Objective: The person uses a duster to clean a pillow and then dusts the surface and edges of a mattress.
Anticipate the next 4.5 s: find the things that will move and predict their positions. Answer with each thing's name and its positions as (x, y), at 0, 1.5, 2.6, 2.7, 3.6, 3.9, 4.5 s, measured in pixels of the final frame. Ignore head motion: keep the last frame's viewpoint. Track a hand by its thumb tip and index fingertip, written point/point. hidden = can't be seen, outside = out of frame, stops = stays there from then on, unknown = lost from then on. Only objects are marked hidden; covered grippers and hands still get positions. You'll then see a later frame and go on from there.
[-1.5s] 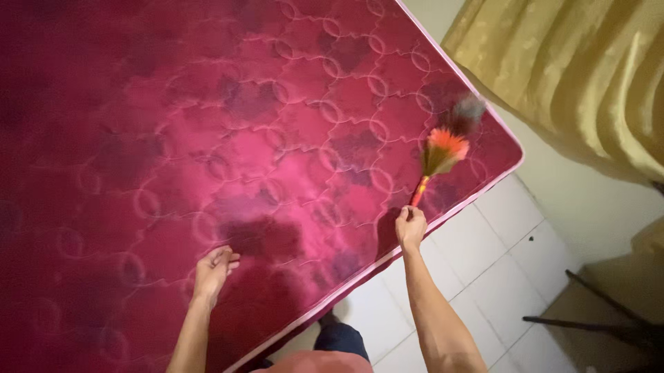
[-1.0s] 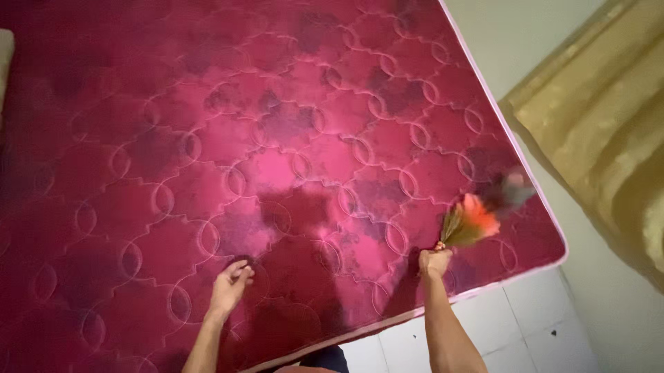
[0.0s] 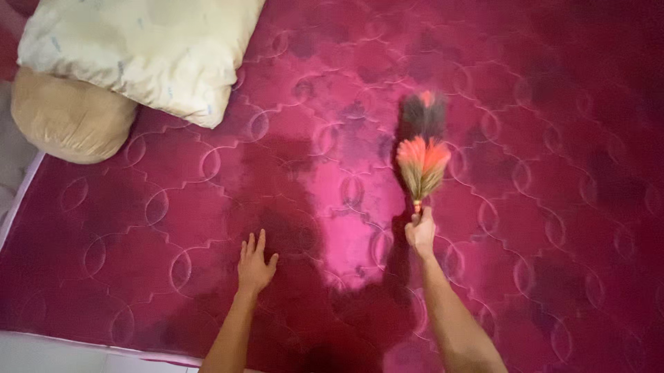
orange and brown feather duster: (422, 157) (325, 196) (231, 319) (268, 287) (162, 314) (164, 293) (187, 317)
left hand: (276, 256)/(261, 229) (272, 309)/(264, 281) outside outside/(246, 372) outside outside outside
right hand: (414, 223)/(418, 212) (350, 281)/(349, 257) (305, 358)/(299, 342) (314, 356)/(313, 337) outside/(194, 370) outside/(220, 366) outside

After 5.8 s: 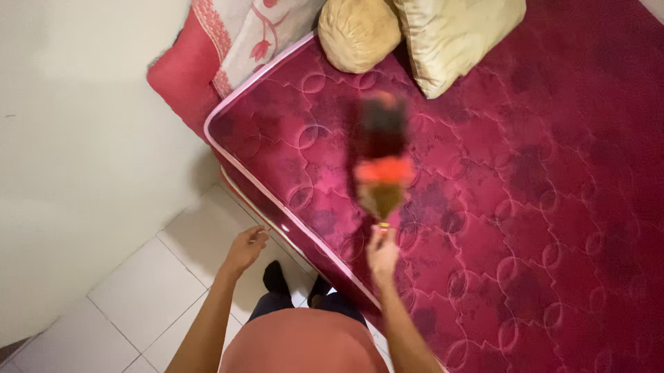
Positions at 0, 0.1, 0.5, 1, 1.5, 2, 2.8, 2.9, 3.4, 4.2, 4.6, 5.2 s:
orange and brown feather duster: (384, 171) (417, 175) (330, 182) (424, 154) (338, 150) (289, 158) (340, 146) (338, 157) (347, 125) (271, 143) (250, 160) (276, 136)
left hand: (266, 235)/(265, 228) (268, 234)/(268, 229) (278, 232)/(278, 224) (260, 235)/(263, 226) (231, 232)/(234, 225) (198, 226)/(202, 218) (174, 207)/(183, 201) (176, 208)/(184, 202) (186, 205)/(193, 199) (211, 202)/(215, 198) (213, 205)/(218, 201) (210, 210)/(214, 206)
right hand: (377, 227)/(380, 228) (405, 225)/(405, 231) (348, 229)/(354, 237) (411, 206)/(417, 210) (364, 198)/(369, 196) (326, 200)/(333, 195) (330, 202)/(336, 201) (331, 207)/(337, 205) (346, 173)/(354, 172) (309, 184)/(313, 180) (291, 199)/(294, 195) (314, 183)/(317, 185)

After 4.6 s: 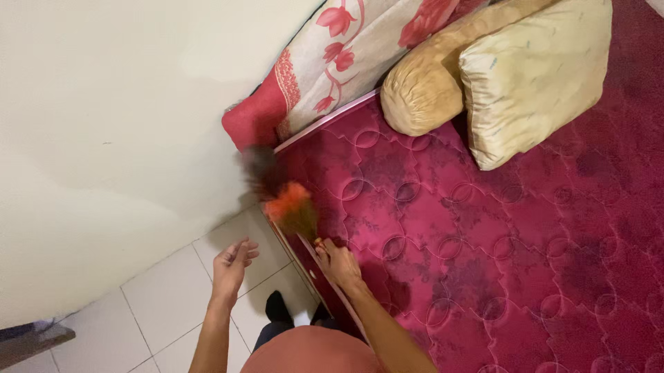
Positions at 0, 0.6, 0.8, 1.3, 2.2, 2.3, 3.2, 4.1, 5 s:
orange and brown feather duster: (287, 201) (317, 180) (357, 175) (333, 195) (393, 195) (384, 192) (385, 183) (316, 193) (332, 209)
left hand: (244, 244)/(249, 238) (240, 250)/(244, 243) (240, 252)/(244, 245) (240, 255)/(242, 248) (242, 254)/(245, 246) (245, 251)/(249, 244) (246, 243)/(248, 236) (243, 249)/(246, 242) (218, 264)/(225, 256)
right hand: (320, 248)/(323, 243) (345, 235)/(348, 235) (360, 226)/(366, 223) (346, 250)/(350, 251) (384, 244)/(389, 246) (378, 246)/(382, 241) (377, 235)/(376, 235) (344, 243)/(346, 238) (335, 268)/(341, 265)

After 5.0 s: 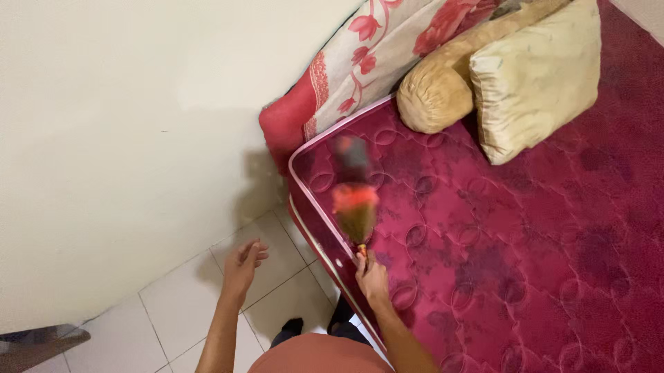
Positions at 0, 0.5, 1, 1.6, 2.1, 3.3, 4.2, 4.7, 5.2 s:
orange and brown feather duster: (355, 199) (320, 211) (361, 211) (431, 337) (410, 307) (435, 249) (434, 251) (426, 276) (439, 245)
left hand: (256, 245)/(259, 240) (302, 273)/(306, 270) (320, 249)/(320, 247) (370, 323)/(371, 316) (355, 310)/(355, 303) (384, 245)/(389, 234) (385, 240)/(390, 232) (379, 255)/(380, 250) (384, 253)/(377, 246)
right hand: (360, 253)/(365, 251) (319, 281)/(322, 280) (352, 332)/(371, 319) outside outside (414, 316)/(418, 324) (420, 322)/(420, 325) (407, 372)/outside outside

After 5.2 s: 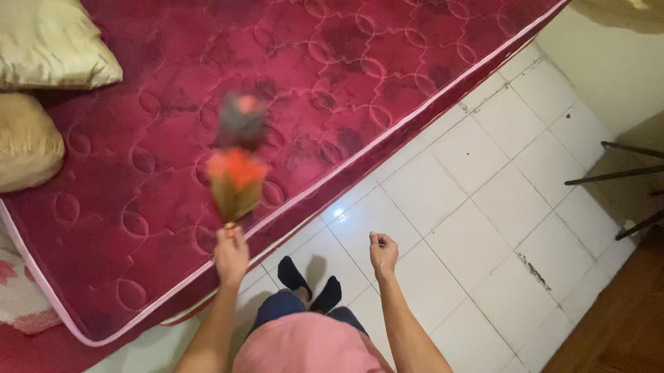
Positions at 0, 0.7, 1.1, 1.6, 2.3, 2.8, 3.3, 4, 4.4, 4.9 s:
orange and brown feather duster: (237, 168) (253, 167) (218, 114) (242, 107) (218, 86) (314, 139) (309, 114) (330, 139) (237, 122) (338, 137)
left hand: (239, 229)/(232, 233) (254, 222)/(250, 222) (205, 180)/(203, 179) (238, 170)/(233, 164) (220, 149)/(217, 149) (284, 194)/(284, 193) (269, 201)/(275, 197) (231, 179)/(228, 170) (232, 178)/(230, 171) (218, 176)/(219, 171)
right hand: (373, 233)/(371, 241) (356, 232)/(352, 236) (326, 213)/(324, 218) (325, 212)/(322, 216) (329, 211)/(326, 215) (292, 192)/(288, 201) (287, 173)/(295, 177) (324, 198)/(331, 205) (261, 183)/(270, 185) (314, 192)/(321, 199)

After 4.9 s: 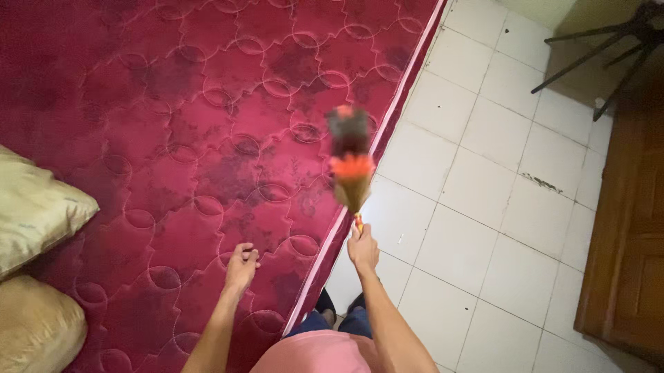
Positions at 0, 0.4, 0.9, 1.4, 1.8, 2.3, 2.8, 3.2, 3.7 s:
orange and brown feather duster: (352, 167) (263, 192) (345, 160) (283, 171) (239, 147) (222, 162) (358, 149) (216, 143) (322, 153)
left hand: (255, 251)/(252, 245) (273, 247)/(275, 245) (296, 247)/(300, 247) (308, 234)/(309, 233) (251, 216)/(244, 217) (246, 216)/(236, 221) (326, 205)/(323, 206) (230, 200)/(223, 206) (305, 211)/(298, 212)
right hand: (354, 226)/(361, 229) (311, 242)/(319, 238) (343, 228)/(347, 227) (314, 250)/(313, 232) (366, 231)/(366, 223) (401, 229)/(399, 225) (406, 224)/(402, 221) (396, 222)/(391, 220) (395, 219)/(390, 217)

